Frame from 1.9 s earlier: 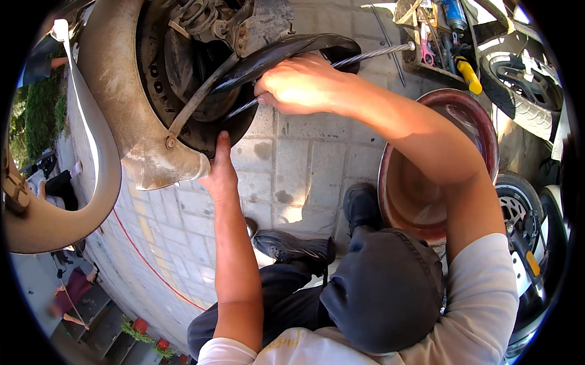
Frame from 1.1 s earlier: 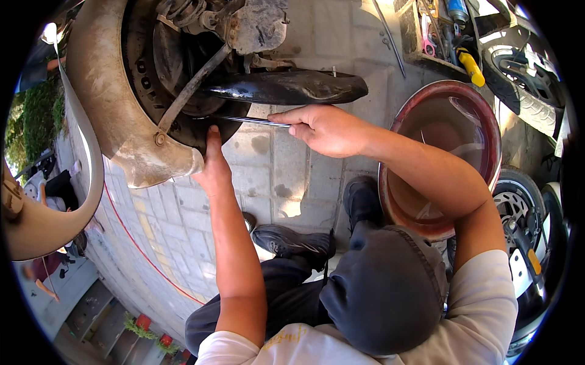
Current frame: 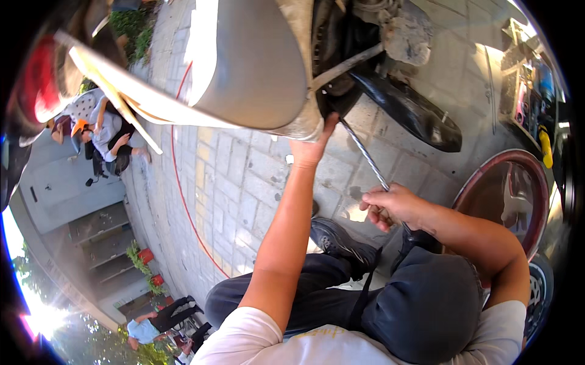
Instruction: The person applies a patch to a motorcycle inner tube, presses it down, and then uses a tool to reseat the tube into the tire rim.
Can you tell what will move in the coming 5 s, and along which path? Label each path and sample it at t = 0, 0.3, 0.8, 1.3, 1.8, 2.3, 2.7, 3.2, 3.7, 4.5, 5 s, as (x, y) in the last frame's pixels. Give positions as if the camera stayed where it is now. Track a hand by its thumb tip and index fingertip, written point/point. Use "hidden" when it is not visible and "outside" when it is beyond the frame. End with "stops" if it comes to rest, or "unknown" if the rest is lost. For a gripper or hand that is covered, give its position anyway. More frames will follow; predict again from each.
twisted steel tire lever: (370, 161) (354, 167) (322, 171) (328, 170) (320, 170) (282, 160) (278, 154) (280, 154) (273, 162) (299, 173) (379, 174)
black rubber inner tube: (409, 108) (409, 108) (409, 108) (409, 108) (409, 108) (409, 108) (409, 108) (344, 132) (307, 99) (323, 96) (348, 99)
scooter wheel with black tire: (343, 59) (338, 96) hidden hidden hidden (346, 47) stops
left hand: (335, 117)/(307, 97) (342, 116)/(324, 102) (331, 125)/(309, 103) (329, 224)/(318, 203) (318, 214)/(322, 203) (269, 188)/(274, 180) (266, 184)/(271, 177) (268, 186)/(275, 178) (270, 190)/(275, 182) (307, 217)/(313, 209) (411, 232)/(411, 221)
right hand: (361, 195)/(362, 209) (347, 192)/(347, 201) (302, 186)/(306, 194) (304, 183)/(305, 182) (305, 181)/(314, 166) (369, 156)/(358, 157) (438, 152)/(394, 158) (363, 126)/(360, 131) (315, 96)/(309, 96) (350, 75)/(315, 75) (353, 148)/(353, 143)

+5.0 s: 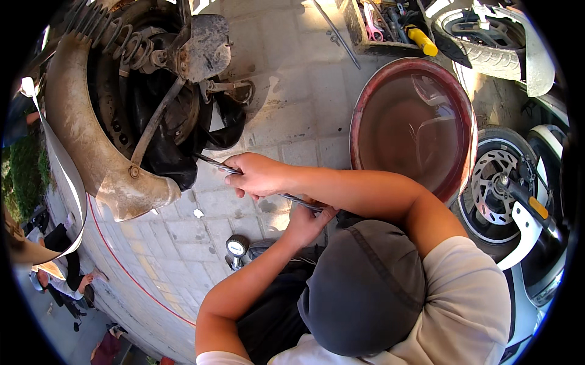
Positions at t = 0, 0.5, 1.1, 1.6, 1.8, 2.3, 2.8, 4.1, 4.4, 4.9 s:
twisted steel tire lever: (259, 182) (392, 96) (367, 15) stops
black rubber inner tube: (172, 151) (172, 151) (172, 151) (188, 122) (179, 121) (180, 117) (185, 114) (205, 140) (199, 153) (188, 124)
scooter wheel with black tire: (151, 100) (153, 94) (150, 107) (153, 107) (148, 113) (152, 119) (153, 120) (149, 114) (149, 110) (147, 107)
left hand: (333, 207)/(329, 197) (189, 165)/(173, 160) (197, 154)/(183, 152) (209, 145)/(191, 143) (211, 146)/(189, 144) (216, 155)/(189, 147) (212, 153)/(186, 147) (203, 152)/(174, 155) (195, 155)/(173, 157) (187, 159)/(167, 162)
right hand: (225, 175)/(228, 168) (387, 106)/(374, 99) (251, 151)/(233, 114) (213, 125)/(218, 131) (198, 119)/(200, 122) (215, 136)/(196, 137) (224, 135)/(203, 131) (220, 141)/(218, 144) (224, 164)/(218, 161) (223, 149)/(202, 105)

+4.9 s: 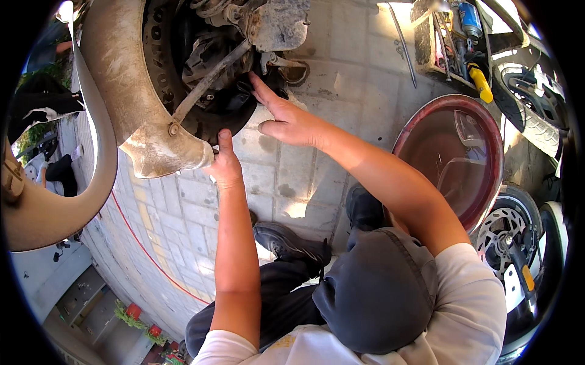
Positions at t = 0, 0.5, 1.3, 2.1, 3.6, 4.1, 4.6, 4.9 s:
black rubber inner tube: (238, 93) (234, 96) (233, 95) (261, 85) (245, 78) (245, 79) (233, 98) (234, 94)
left hand: (222, 126)/(199, 123) (230, 126)/(212, 117) (234, 122)/(215, 116) (257, 114)/(232, 107) (239, 127)/(211, 117) (254, 127)/(222, 119) (233, 122)/(207, 116) (241, 125)/(210, 116)
right hand: (264, 126)/(253, 76) (271, 116)/(244, 86) (263, 115)/(239, 96) (278, 108)/(269, 83) (259, 116)/(241, 111) (250, 115)/(226, 102) (246, 106)/(242, 95) (256, 111)/(240, 96)

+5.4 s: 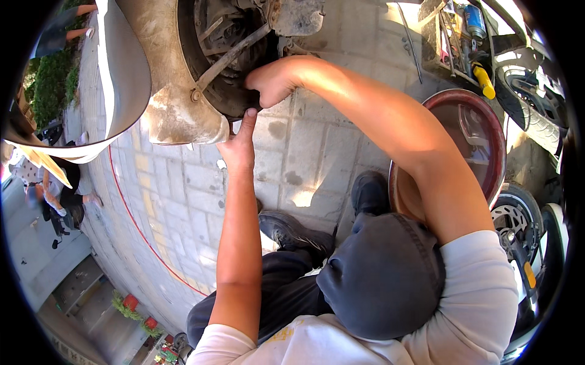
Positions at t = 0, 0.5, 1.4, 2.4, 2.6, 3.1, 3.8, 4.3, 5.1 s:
black rubber inner tube: (256, 62) (261, 64) (253, 53) (246, 65) (242, 66) (247, 56) (254, 55) stops
left hand: (253, 111)/(227, 101) (255, 97)/(236, 90) (251, 108)/(223, 98) (242, 103)/(223, 95) (246, 103)/(225, 99) (248, 106)/(226, 99) (251, 103)/(224, 96) (260, 98)/(234, 89) (244, 106)/(225, 99)
right hand: (267, 104)/(256, 101) (287, 98)/(266, 73) (265, 93)/(255, 91) (269, 90)/(257, 68) (250, 68)/(251, 60) (261, 91)/(245, 82) (258, 94)/(239, 86) (283, 90)/(267, 73) (267, 97)/(257, 91)

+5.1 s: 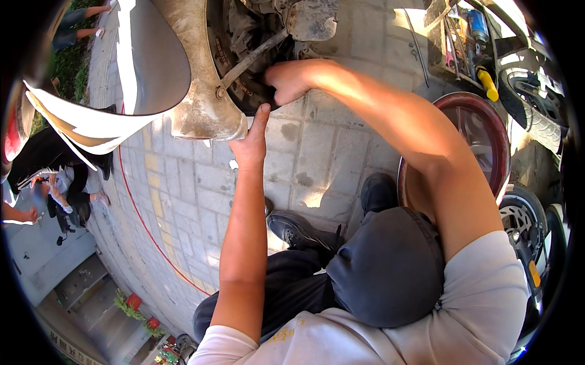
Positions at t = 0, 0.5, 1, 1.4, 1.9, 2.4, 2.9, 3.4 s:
left hand: (261, 106)/(242, 98) (286, 101)/(255, 93) (264, 105)/(236, 97) (263, 105)/(242, 97) (283, 101)/(249, 92) (270, 105)/(236, 98) (262, 100)/(242, 86) (259, 107)/(234, 98)
right hand: (283, 97)/(273, 92) (302, 97)/(291, 84) (285, 100)/(266, 74) (282, 93)/(265, 83) (293, 84)/(283, 77) (290, 88)/(290, 86) (258, 83)/(263, 86) (403, 39)/(402, 39)

